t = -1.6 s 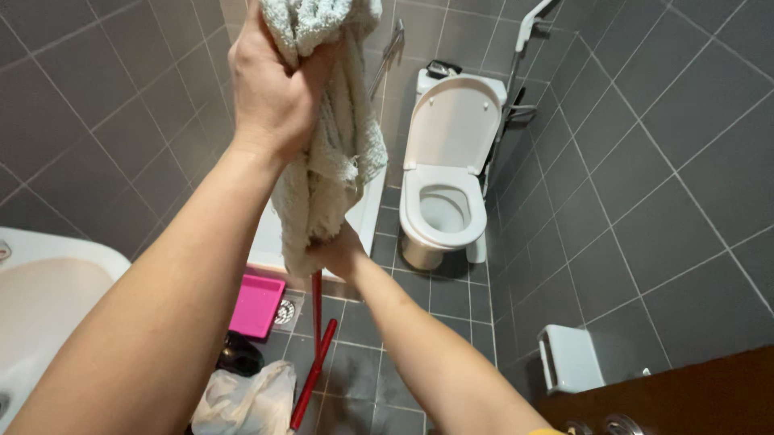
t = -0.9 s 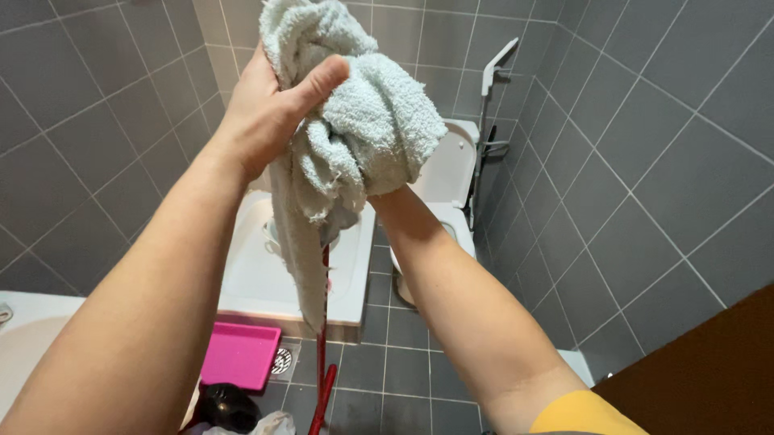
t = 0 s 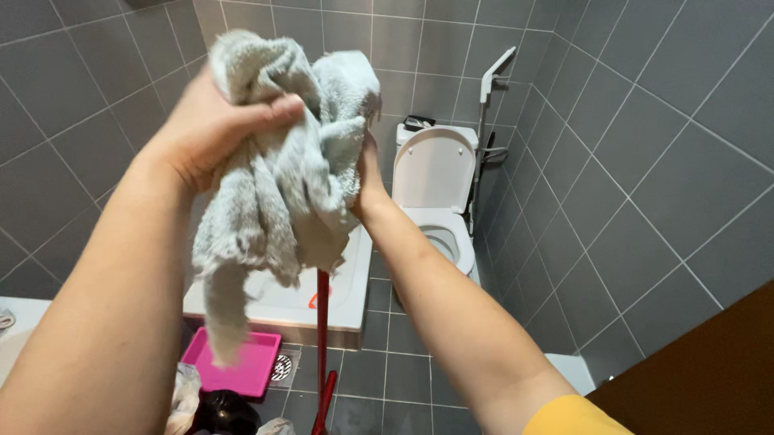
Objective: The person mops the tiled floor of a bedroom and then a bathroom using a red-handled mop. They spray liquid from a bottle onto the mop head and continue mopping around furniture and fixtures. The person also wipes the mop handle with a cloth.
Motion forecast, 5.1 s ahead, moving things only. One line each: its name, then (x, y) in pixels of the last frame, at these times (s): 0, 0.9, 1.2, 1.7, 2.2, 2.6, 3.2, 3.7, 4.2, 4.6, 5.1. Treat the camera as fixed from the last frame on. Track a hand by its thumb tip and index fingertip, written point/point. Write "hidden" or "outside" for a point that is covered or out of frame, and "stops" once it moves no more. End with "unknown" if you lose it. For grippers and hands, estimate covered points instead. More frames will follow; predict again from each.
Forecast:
pale green frayed towel: (288, 169) (171, 133) (146, 149) (231, 225) (233, 283) (212, 304) (94, 323) outside outside outside outside
red-handled squeegee mop: (323, 284) (327, 237) (319, 233) (310, 224) (231, 208) (180, 185) (67, 228) (46, 245) (46, 245) (27, 242) outside
left hand: (293, 106)/(277, 63) (128, 36)/(96, 9) (107, 69)/(65, 53) (230, 183)/(211, 168) (232, 253)/(212, 246) (195, 275)/(180, 274) (56, 290)/(30, 288) outside outside (4, 289)/outside (115, 317)/(98, 305)
right hand: (357, 120)/(326, 119) (295, 205)/(303, 196) (293, 207)/(301, 197) (294, 262)/(297, 254) (231, 224)/(230, 210) (165, 188)/(170, 176) (44, 236)/(47, 214) (36, 255)/(34, 230) (42, 256)/(45, 240) (20, 255)/(23, 238) outside

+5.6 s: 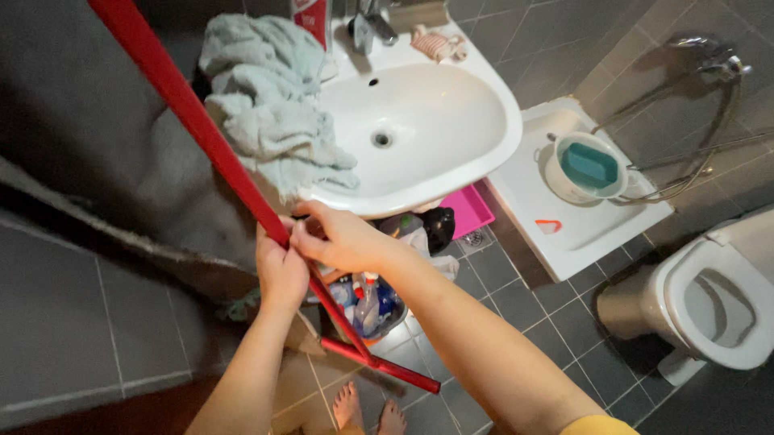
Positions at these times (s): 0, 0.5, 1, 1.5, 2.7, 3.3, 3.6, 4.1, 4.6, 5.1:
red-handled squeegee mop: (269, 220) (279, 220) (274, 215) (239, 195) (206, 220) (203, 213) (214, 227) (236, 202) (213, 206) (206, 226)
left hand: (302, 231)/(296, 230) (302, 202)/(296, 205) (297, 204)/(283, 206) (257, 174)/(245, 178) (270, 234)/(251, 234) (324, 256)/(308, 246) (321, 259)/(307, 245) (323, 252)/(310, 235) (315, 255)/(306, 236) (309, 258)/(303, 238)
right hand: (292, 239)/(289, 206) (305, 300)/(307, 277) (303, 260)/(286, 236) (271, 260)/(247, 206) (321, 284)/(319, 246) (328, 262)/(324, 234) (328, 250)/(322, 233) (321, 233)/(311, 214) (314, 227)/(310, 216) (308, 221)/(305, 215)

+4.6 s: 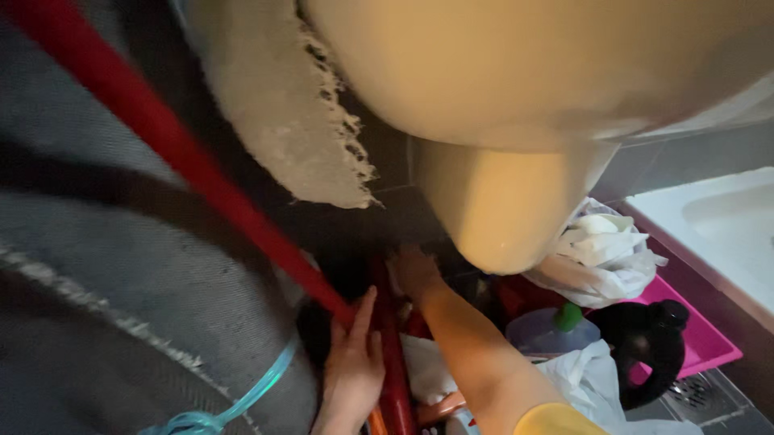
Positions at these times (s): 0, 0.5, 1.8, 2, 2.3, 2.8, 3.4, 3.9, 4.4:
red-handled squeegee mop: (206, 175) (182, 211) (206, 209) (208, 206) (198, 195) (210, 229) (249, 235) (127, 76) (127, 76)
orange and grey mop bucket with cleaning supplies: (429, 393) (429, 393) (429, 393) (429, 393) (429, 393) (457, 407) (428, 364) (407, 404) hidden
white plastic jug with blue cap: (420, 265) (420, 265) (473, 281) (473, 281) (473, 281) (473, 281) (473, 281) hidden hidden
left hand: (374, 335)/(367, 286) (361, 337)/(361, 289) (355, 334)/(356, 292) (354, 335)/(357, 293) (358, 329)/(360, 296) (396, 367)/(373, 323) (403, 377)/(383, 320) outside/(291, 358) unknown
right hand: (393, 273)/(391, 252) (386, 261)/(384, 249) (451, 327)/(452, 302) (462, 368)/(468, 345) outside/(497, 398) outside (466, 401)/(482, 364) outside/(386, 385) unknown

